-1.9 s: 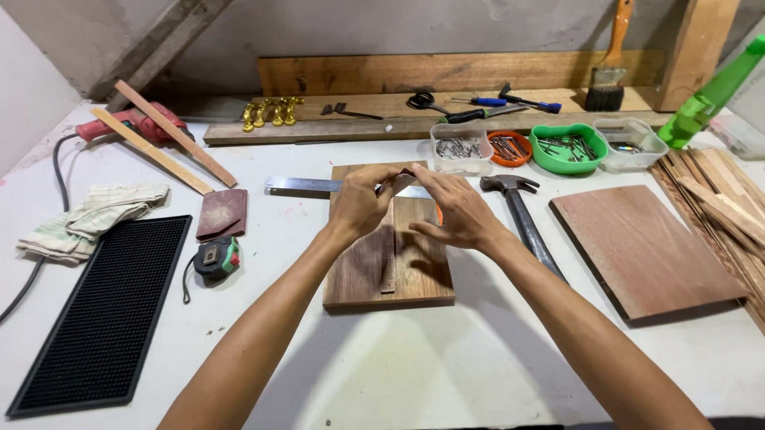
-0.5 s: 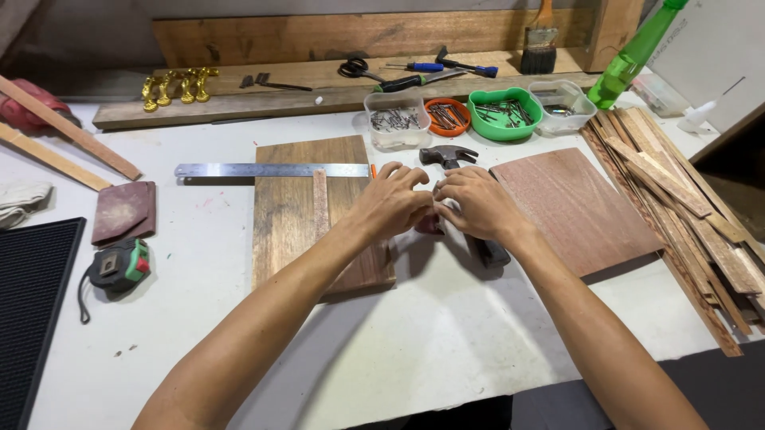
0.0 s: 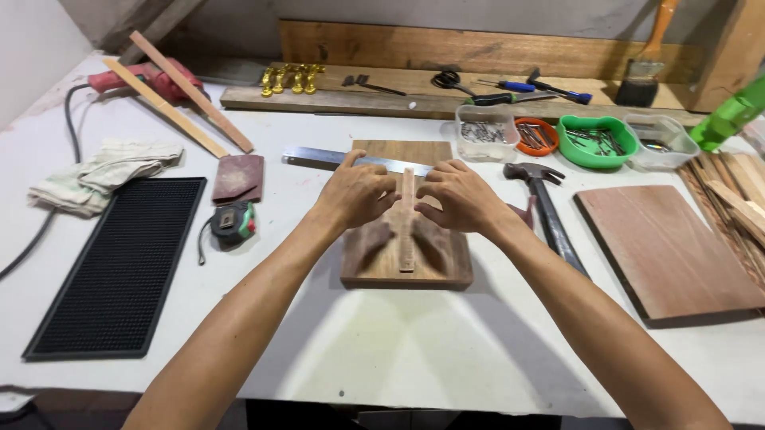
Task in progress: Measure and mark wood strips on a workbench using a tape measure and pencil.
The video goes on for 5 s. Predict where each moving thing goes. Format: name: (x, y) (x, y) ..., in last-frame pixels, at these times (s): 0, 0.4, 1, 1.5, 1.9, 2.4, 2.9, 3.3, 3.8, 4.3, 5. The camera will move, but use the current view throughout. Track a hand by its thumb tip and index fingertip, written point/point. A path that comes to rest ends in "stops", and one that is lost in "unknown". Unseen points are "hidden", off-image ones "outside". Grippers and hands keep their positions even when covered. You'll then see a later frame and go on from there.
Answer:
black and green tape measure: (233, 222) (233, 222) (242, 216) (244, 215) (336, 186) (496, 183) (511, 195) (510, 198) (501, 199) stops
short wood strip: (408, 220) (408, 220) (408, 220) (408, 220) (408, 220) (408, 220) (408, 220) (408, 220) (408, 220) (404, 208) (231, 204)
left hand: (396, 194)/(383, 195) (297, 220)/(288, 221) (244, 239)/(220, 204) (238, 235)/(217, 203) (333, 207)/(317, 172) (500, 199)/(489, 167) (520, 214)/(507, 183) (516, 217)/(502, 187) (450, 186)/(433, 168) (405, 197)/(398, 200) (218, 188)/(220, 188)
right hand: (418, 210)/(424, 199) (324, 228)/(328, 217) (252, 236)/(243, 208) (254, 222)/(244, 199) (346, 204)/(333, 158) (512, 203)/(502, 166) (526, 209)/(522, 182) (528, 207)/(524, 188) (462, 211)/(460, 178) (422, 228)/(413, 177) (255, 228)/(217, 179)

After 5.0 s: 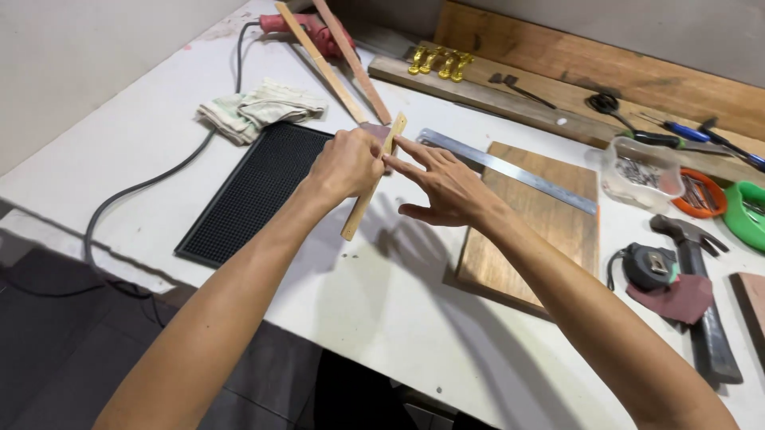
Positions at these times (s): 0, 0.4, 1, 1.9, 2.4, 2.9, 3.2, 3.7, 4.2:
short wood strip: (375, 178) (325, 210) (328, 223) (335, 218) (336, 206) stops
steel ruler: (508, 170) (508, 170) (508, 170) (508, 170) (508, 170) (508, 170) (526, 160) (517, 159) (456, 156)
left hand: (382, 163)/(380, 162) (326, 193)/(328, 188) (329, 224)/(318, 211) (341, 214)/(326, 200) (435, 219)/(433, 199) (503, 198)/(503, 192) (504, 159)/(512, 154) (499, 155)/(514, 148) (444, 175)/(449, 156)
right hand: (398, 211)/(384, 155) (353, 232)/(332, 190) (341, 239)/(334, 201) (363, 237)/(359, 200) (453, 243)/(446, 207) (546, 243)/(551, 207) (556, 194)/(556, 177) (556, 182)/(556, 171) (475, 164)/(473, 141)

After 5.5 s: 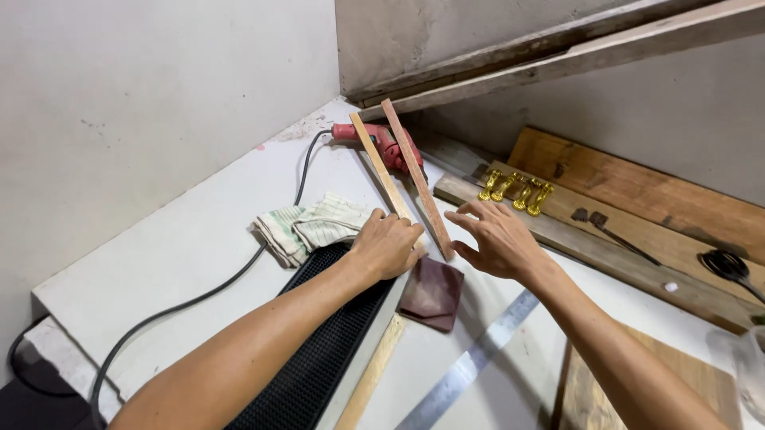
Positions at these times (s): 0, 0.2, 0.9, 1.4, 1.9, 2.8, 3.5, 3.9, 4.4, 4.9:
long wood strip with reddish face: (418, 179) (418, 179) (423, 182) (427, 183) (502, 254) outside outside outside outside outside
left hand: (421, 252)/(412, 237) (425, 216)/(416, 199) (425, 195)/(424, 186) (430, 202)/(432, 197) (505, 292)/(509, 286) outside outside outside outside outside
right hand: (455, 245)/(448, 214) (444, 222)/(441, 193) (432, 224)/(431, 195) (433, 253)/(429, 222) (520, 337)/(515, 302) outside outside outside outside outside

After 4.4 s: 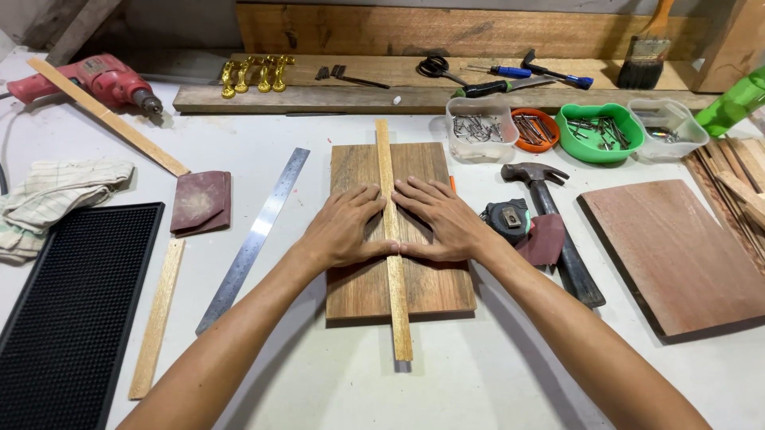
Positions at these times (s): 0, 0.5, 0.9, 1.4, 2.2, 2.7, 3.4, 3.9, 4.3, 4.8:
left hand: (398, 252)/(380, 202) (397, 247)/(384, 203) (395, 228)/(379, 224) (383, 218)/(381, 203) (399, 240)/(373, 225) (387, 229)/(386, 218) (389, 238)/(373, 214) (403, 246)/(383, 224) (443, 240)/(426, 216) (500, 234)/(498, 184)
right hand: (399, 251)/(396, 192) (402, 251)/(395, 198) (402, 249)/(393, 195) (396, 253)/(385, 192) (398, 256)/(385, 202) (392, 259)/(381, 197) (391, 262)/(381, 204) (408, 256)/(404, 226) (472, 249)/(463, 221) (515, 236)/(517, 178)

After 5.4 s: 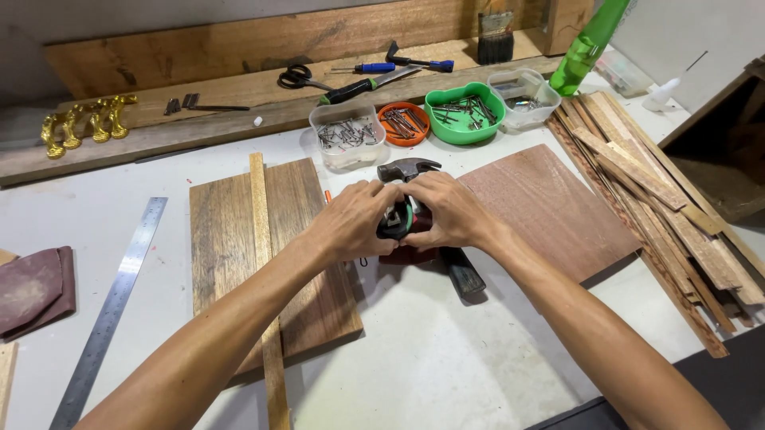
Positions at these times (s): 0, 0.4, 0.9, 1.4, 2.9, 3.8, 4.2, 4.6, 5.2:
black and green tape measure: (398, 216) (364, 215) (226, 276) (133, 310) (90, 361) stops
long wood strip with reddish face: (265, 287) (265, 287) (265, 287) (265, 287) (265, 287) (254, 237) (272, 228) (227, 242) (223, 244)
left hand: (393, 246)/(397, 199) (366, 240)/(367, 179) (238, 286)/(241, 244) (171, 288)/(177, 269) (226, 281)/(208, 262) (258, 257)/(246, 239) (269, 242)/(263, 236) (216, 255)/(220, 236) (210, 256)/(221, 245)
right hand: (409, 242)/(399, 187) (386, 235)/(382, 178) (255, 265)/(254, 244) (184, 280)/(195, 273) (249, 241)/(233, 242) (281, 218)/(264, 208) (303, 224)/(293, 210) (255, 241)/(252, 228) (251, 247)/(263, 240)

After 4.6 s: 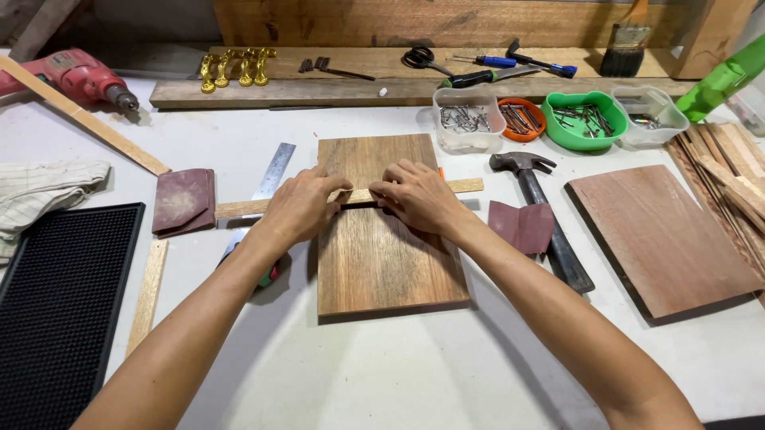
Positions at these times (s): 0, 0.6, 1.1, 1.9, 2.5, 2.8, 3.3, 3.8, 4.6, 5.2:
black and green tape measure: (265, 272) (265, 272) (265, 272) (245, 267) (197, 248) (262, 236) (395, 224) (415, 192) (410, 186) (366, 184)
long wood strip with reddish face: (351, 197) (346, 198) (333, 204) (354, 204) (354, 204) (354, 204) (354, 204) (354, 204) (350, 189) (356, 184)
left hand: (342, 206)/(346, 190) (335, 207)/(343, 199) (308, 209)/(308, 191) (264, 300)/(250, 244) (233, 261)/(221, 212) (285, 251)/(278, 214) (410, 241)/(413, 203) (432, 198)/(428, 192) (430, 182)/(418, 185) (397, 179)/(387, 183)
right hand: (377, 200)/(374, 189) (375, 205)/(384, 201) (348, 212)/(355, 199) (285, 257)/(280, 240) (242, 236)/(246, 219) (295, 233)/(303, 220) (424, 226)/(436, 215) (484, 188)/(493, 188) (467, 184)/(465, 188) (468, 182)/(472, 186)

